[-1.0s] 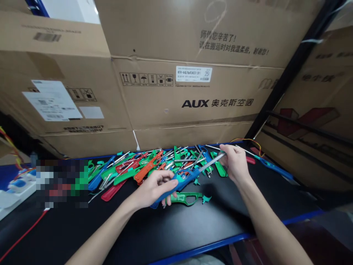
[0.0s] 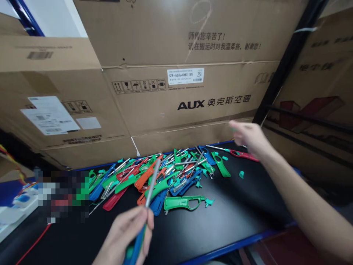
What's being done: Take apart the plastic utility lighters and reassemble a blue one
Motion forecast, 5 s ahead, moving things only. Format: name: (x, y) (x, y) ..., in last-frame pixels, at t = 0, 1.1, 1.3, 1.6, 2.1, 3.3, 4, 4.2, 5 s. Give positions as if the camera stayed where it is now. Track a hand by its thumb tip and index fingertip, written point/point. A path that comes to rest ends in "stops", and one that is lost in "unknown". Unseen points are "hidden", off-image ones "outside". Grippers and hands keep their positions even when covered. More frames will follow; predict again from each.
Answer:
blue lighter shell half: (136, 243) (181, 179) (180, 180) (179, 178) (187, 161) (191, 185) stops
green lighter shell half: (130, 250) (177, 172) (177, 172) (176, 172) (178, 186) (178, 194) (171, 189) (174, 187) (174, 197)
metal lighter tube with wires: (153, 183) (168, 136) (167, 137) (164, 138) (169, 140) (205, 149) (210, 145) (212, 144) (207, 151)
clear lighter fuel tank: hidden hidden hidden hidden (181, 191) (178, 200) hidden hidden (173, 201)
small screwdriver: hidden (190, 180) (190, 180) (191, 181) (198, 170) (211, 171) (214, 170) (215, 170) (208, 178)
left hand: (150, 206)/(153, 232) (181, 173)/(178, 162) (180, 172)/(176, 161) (181, 172)/(173, 161) (174, 168)/(175, 162) (192, 178)/(191, 190) (187, 176)/(181, 191) (190, 177)/(184, 192) (188, 174)/(183, 188)
right hand: (230, 123)/(241, 130) (177, 182)/(180, 187) (178, 180)/(183, 188) (177, 179)/(178, 184) (184, 167)/(186, 172) (196, 159)/(195, 166) unknown

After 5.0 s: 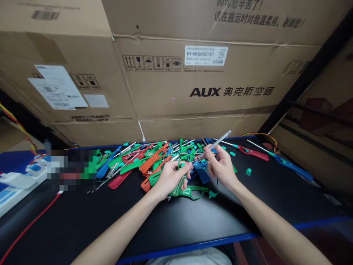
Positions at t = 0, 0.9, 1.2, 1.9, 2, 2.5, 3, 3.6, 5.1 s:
green lighter shell half: (179, 184) (177, 187) (176, 186) (182, 175) (182, 177) (179, 183) (178, 180) (171, 176) hidden
metal lighter tube with wires: (218, 141) (210, 148) (208, 148) (207, 146) (207, 146) (218, 145) (217, 145) (219, 147) (228, 144)
clear lighter fuel tank: (178, 188) (176, 193) hidden hidden hidden (179, 195) (179, 191) (181, 189) (191, 180)
green lighter trigger: hidden hidden hidden hidden hidden (181, 175) (179, 172) hidden (193, 215)
small screwdriver: (217, 169) (213, 171) (212, 171) (212, 173) (212, 173) (212, 171) (212, 172) (213, 167) (224, 160)
left hand: (196, 163)/(189, 176) (197, 166)/(191, 171) (197, 165)/(192, 170) (200, 167)/(192, 173) (199, 166)/(192, 172) (186, 153)/(192, 165) (182, 150)/(184, 164) (172, 145)/(174, 159) (210, 178)/(204, 182)
right hand: (205, 149)/(204, 152) (197, 157)/(196, 160) (196, 156)/(197, 161) (194, 159)/(196, 165) (196, 157)/(196, 163) (201, 154)/(200, 155) (199, 156)/(201, 157) (201, 157)/(202, 159) (214, 149)/(212, 151)

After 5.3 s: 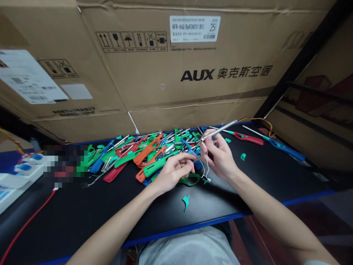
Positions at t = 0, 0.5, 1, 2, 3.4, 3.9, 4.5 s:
metal lighter tube with wires: (220, 130) (222, 130) (222, 130) (222, 129) (222, 129) (239, 121) (206, 135)
clear lighter fuel tank: (183, 166) (185, 165) (185, 167) (184, 165) (184, 167) (176, 156) hidden
small screwdriver: (216, 146) (216, 145) (217, 145) (217, 145) (217, 145) (222, 144) (206, 161)
left hand: (198, 165)/(197, 164) (197, 163)/(196, 165) (193, 164)/(197, 164) (197, 165)/(195, 165) (199, 168)/(194, 165) (188, 157)/(185, 147) (189, 159)/(190, 158)
right hand: (205, 136)/(205, 139) (206, 136)/(206, 137) (205, 136)/(206, 138) (206, 137)/(206, 138) (206, 137)/(207, 138) (222, 126)/(222, 128) (192, 150)/(192, 151)

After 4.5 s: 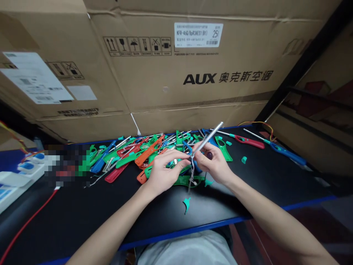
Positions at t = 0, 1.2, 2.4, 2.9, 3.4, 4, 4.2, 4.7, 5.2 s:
blue lighter shell half: (195, 163) (195, 163) (195, 163) (195, 163) (195, 163) (195, 163) (195, 163) (195, 151) (215, 159)
metal lighter tube with wires: (208, 138) (205, 139) (205, 140) (202, 141) (203, 144) (188, 144) (187, 147) (190, 141) (190, 141)
small screwdriver: (208, 163) (208, 166) (208, 164) (207, 164) (206, 163) (208, 150) hidden hidden hidden
left hand: (191, 161)/(191, 160) (190, 161)/(190, 162) (191, 161)/(190, 163) (189, 159)/(189, 160) (186, 157)/(186, 152) (173, 149)/(174, 147) (171, 150)/(171, 151) (167, 149)/(166, 151) (169, 150)/(165, 150)
right hand: (194, 153)/(194, 153) (191, 155)/(189, 157) (190, 151)/(192, 157) (189, 152)/(190, 157) (187, 151)/(187, 154) (199, 138)/(196, 146) (201, 139)/(201, 145) (197, 156)/(199, 155) (232, 135)/(233, 131)

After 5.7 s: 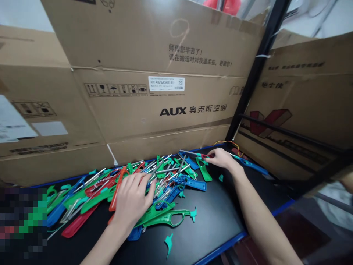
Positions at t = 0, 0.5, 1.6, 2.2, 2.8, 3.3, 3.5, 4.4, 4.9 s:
red utility lighter: (208, 158) (178, 185) (153, 181) (159, 191) (171, 192) (176, 188) (176, 188) (146, 234) (152, 243)
green lighter collar: (199, 155) (163, 167) (145, 157) (170, 165) (185, 174) (204, 155) (205, 154) (189, 170) (196, 162)
small screwdriver: hidden hidden (189, 181) hidden hidden (212, 171) (214, 173) hidden hidden
left hand: (154, 181)/(151, 176) (169, 191)/(171, 187) (159, 178)/(156, 176) (160, 182)/(169, 186) (171, 196)/(175, 193) (172, 191)/(176, 205) (173, 189)/(177, 205) (176, 202)/(178, 210) (187, 203)/(179, 224)
right hand: (205, 159)/(207, 159) (179, 169)/(175, 187) (186, 187)/(181, 178) (177, 178)/(169, 176) (179, 175)/(174, 179) (204, 145)/(201, 151) (203, 145)/(200, 151) (182, 167)/(189, 174) (189, 167)/(204, 179)

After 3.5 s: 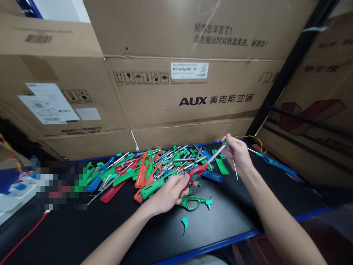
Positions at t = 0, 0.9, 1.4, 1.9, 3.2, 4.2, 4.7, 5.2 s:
red utility lighter: (196, 172) (171, 206) (175, 214) (150, 198) (175, 168) (182, 174) (179, 173) (178, 173)
green lighter collar: (226, 144) (210, 157) (217, 150) hidden hidden hidden hidden hidden
left hand: (193, 173)/(194, 189) (195, 186)/(196, 193) (206, 187)/(197, 205) (168, 169)/(168, 180) (172, 162)/(171, 156) (186, 180)/(188, 170) (181, 177)/(183, 169) (178, 169)/(181, 167)
right hand: (224, 134)/(220, 141) (201, 154)/(207, 162) (208, 155)/(223, 169) (231, 135)/(234, 149) (180, 181)/(175, 171) (189, 174)/(185, 168) (188, 171)/(183, 168) (190, 167)/(188, 166)

